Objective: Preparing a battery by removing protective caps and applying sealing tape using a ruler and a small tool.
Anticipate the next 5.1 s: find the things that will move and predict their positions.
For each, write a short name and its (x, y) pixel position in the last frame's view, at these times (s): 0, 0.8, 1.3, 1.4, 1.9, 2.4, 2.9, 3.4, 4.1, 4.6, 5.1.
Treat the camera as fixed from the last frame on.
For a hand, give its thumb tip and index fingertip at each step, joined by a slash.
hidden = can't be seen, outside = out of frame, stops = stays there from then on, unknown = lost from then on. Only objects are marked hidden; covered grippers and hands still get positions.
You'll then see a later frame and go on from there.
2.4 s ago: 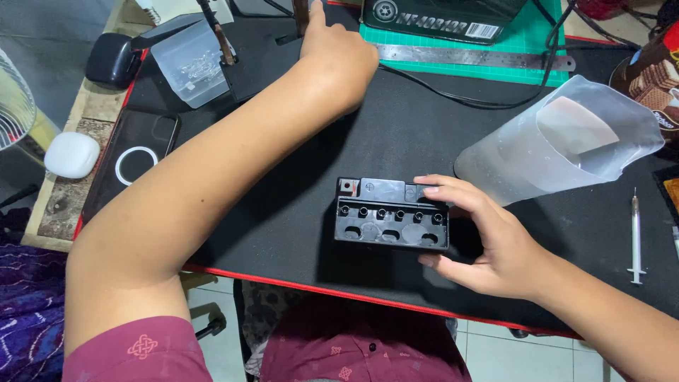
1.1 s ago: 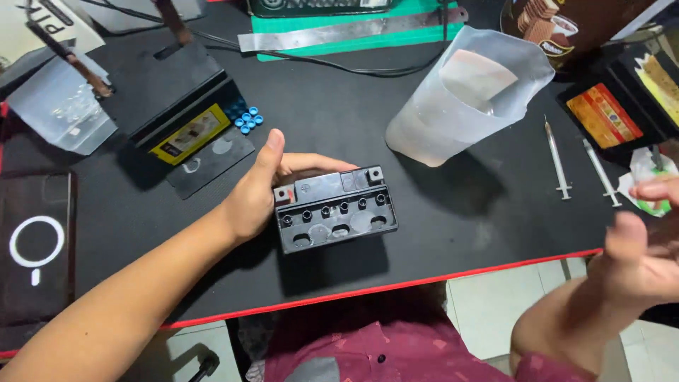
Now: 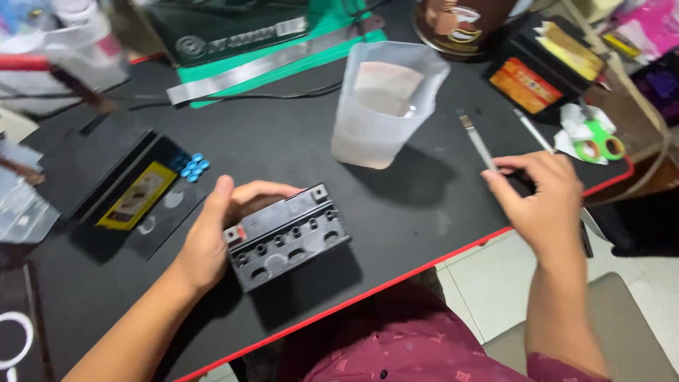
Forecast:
thin syringe with needle: (478, 145) (463, 154) stops
small blue cap: hidden hidden hidden hidden hidden hidden hidden (202, 178) (330, 323) (333, 252) (336, 205)
left hand: (228, 175)/(299, 197) (129, 191)/(176, 185) (185, 187)/(182, 183) (197, 187)/(183, 195) (192, 180)/(185, 192) (195, 179)/(182, 191) (178, 194)/(188, 190) (203, 185)/(189, 184) (331, 334)/(329, 318) (344, 330)/(342, 311) (228, 236)/(228, 206)
right hand: (489, 171)/(495, 162) (467, 218)/(471, 205) (354, 271)/(344, 222) (350, 271)/(336, 232) (346, 259)/(329, 208) (352, 249)/(337, 191) (350, 247)/(335, 194) (345, 244)/(328, 197) (375, 288)/(377, 298) (368, 300)/(363, 302) (344, 206)/(329, 198)

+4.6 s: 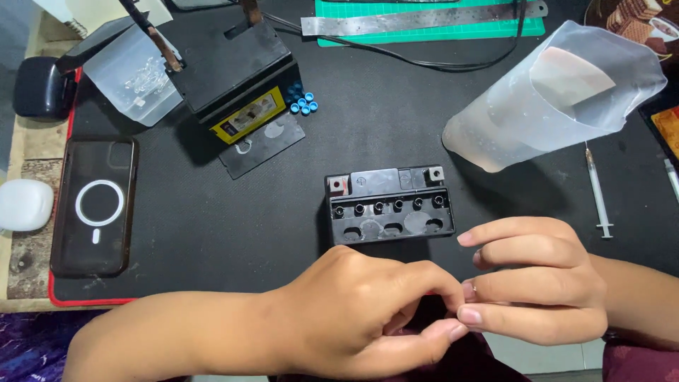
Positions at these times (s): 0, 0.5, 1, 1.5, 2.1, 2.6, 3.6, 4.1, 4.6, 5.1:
small blue cap: (456, 245) (458, 195) (447, 209) (450, 199) (438, 200) stops
left hand: (453, 329)/(456, 310) (370, 188)/(376, 157) (370, 160)/(378, 143) (359, 142)/(365, 133) (361, 147)/(366, 138) (357, 142)/(363, 134) (305, 118)/(291, 113) (308, 117)/(288, 119) (337, 141)/(329, 141) (338, 142)/(335, 134)
right hand: (470, 307)/(466, 307) (466, 200)/(459, 186) (457, 206)/(448, 201) (457, 195)/(459, 195) (459, 202)/(447, 199) (461, 228)/(442, 200) (482, 217)/(457, 185) (496, 228)/(461, 185) (502, 230)/(465, 189) (508, 229)/(467, 192)

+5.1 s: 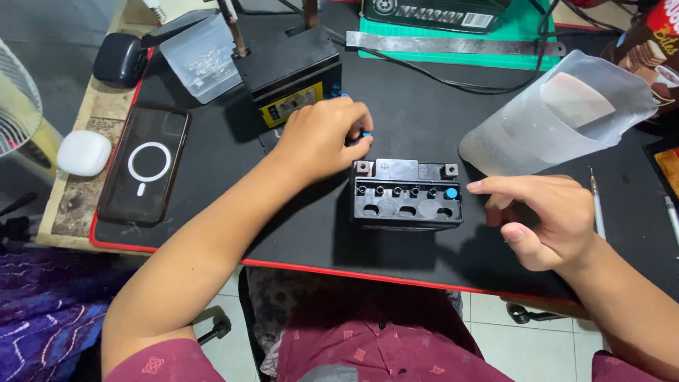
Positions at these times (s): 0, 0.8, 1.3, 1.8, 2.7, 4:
small blue cap: (366, 135) hidden hidden (433, 193) stops
left hand: (366, 140)/(364, 133) (435, 188)/(436, 188) (434, 177)/(430, 194) (435, 197)/(445, 166) (340, 117)/(336, 118) (378, 152)/(370, 141)
right hand: (511, 222)/(478, 192) (479, 230)/(463, 198) (484, 232)/(468, 196) (486, 231)/(469, 196) (482, 223)/(472, 195) (469, 224)/(464, 203)

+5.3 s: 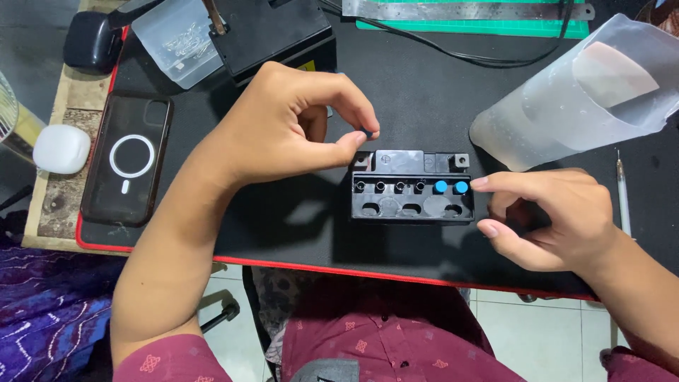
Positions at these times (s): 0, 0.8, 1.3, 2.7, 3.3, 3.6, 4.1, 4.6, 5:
small blue cap: (368, 135) (367, 173) (372, 186) hidden hidden (362, 186) stops
small blue cap: hidden (326, 83) (326, 83) (326, 83) (326, 83) (327, 86) (329, 89) (330, 91) (340, 86)
left hand: (358, 141)/(367, 135) (355, 171)/(364, 169) (365, 181)/(367, 181) (361, 184)/(353, 188) (372, 173)/(333, 183) (338, 95)/(354, 82) (335, 114)/(316, 101) (338, 117)/(315, 117) (315, 100)/(309, 103)
right hand: (482, 215)/(483, 184) (481, 216)/(481, 184) (483, 220)/(481, 193) (477, 218)/(475, 195) (476, 217)/(477, 188) (482, 218)/(480, 188) (479, 220)/(477, 192) stops

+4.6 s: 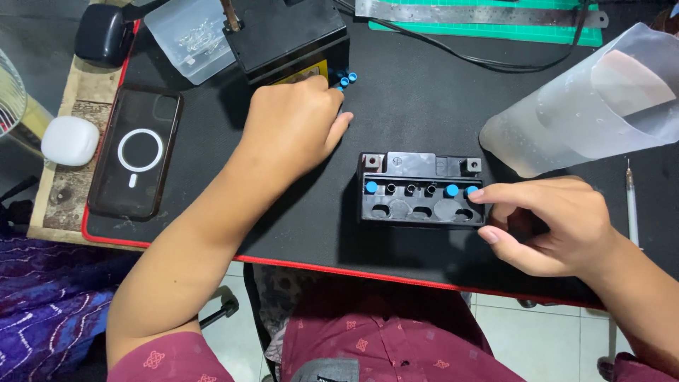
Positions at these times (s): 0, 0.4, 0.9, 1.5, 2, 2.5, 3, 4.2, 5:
small blue cap: (339, 90) (350, 86) (352, 94) (354, 103) (391, 132) (392, 187) hidden (390, 188) (390, 188)
left hand: (347, 117)/(324, 116) (324, 99)/(318, 102) (346, 107)/(357, 87) (344, 103)/(338, 100) (385, 135)/(387, 126) (381, 185)/(388, 180) (395, 214)/(386, 186) (341, 89)/(363, 125) (356, 122)/(328, 105)

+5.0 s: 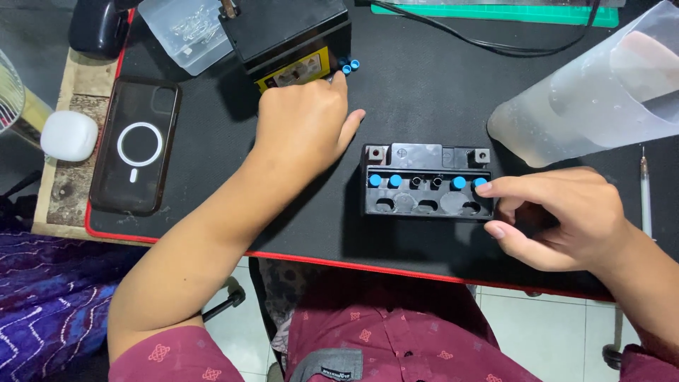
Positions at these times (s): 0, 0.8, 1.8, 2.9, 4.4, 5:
small blue cap: (346, 69) hidden (347, 92) (421, 179) hidden (417, 180)
left hand: (360, 112)/(331, 95) (343, 100)/(331, 84) (336, 89)/(325, 97) (413, 179)/(431, 174) (419, 195)/(415, 181) (405, 235)/(394, 172)

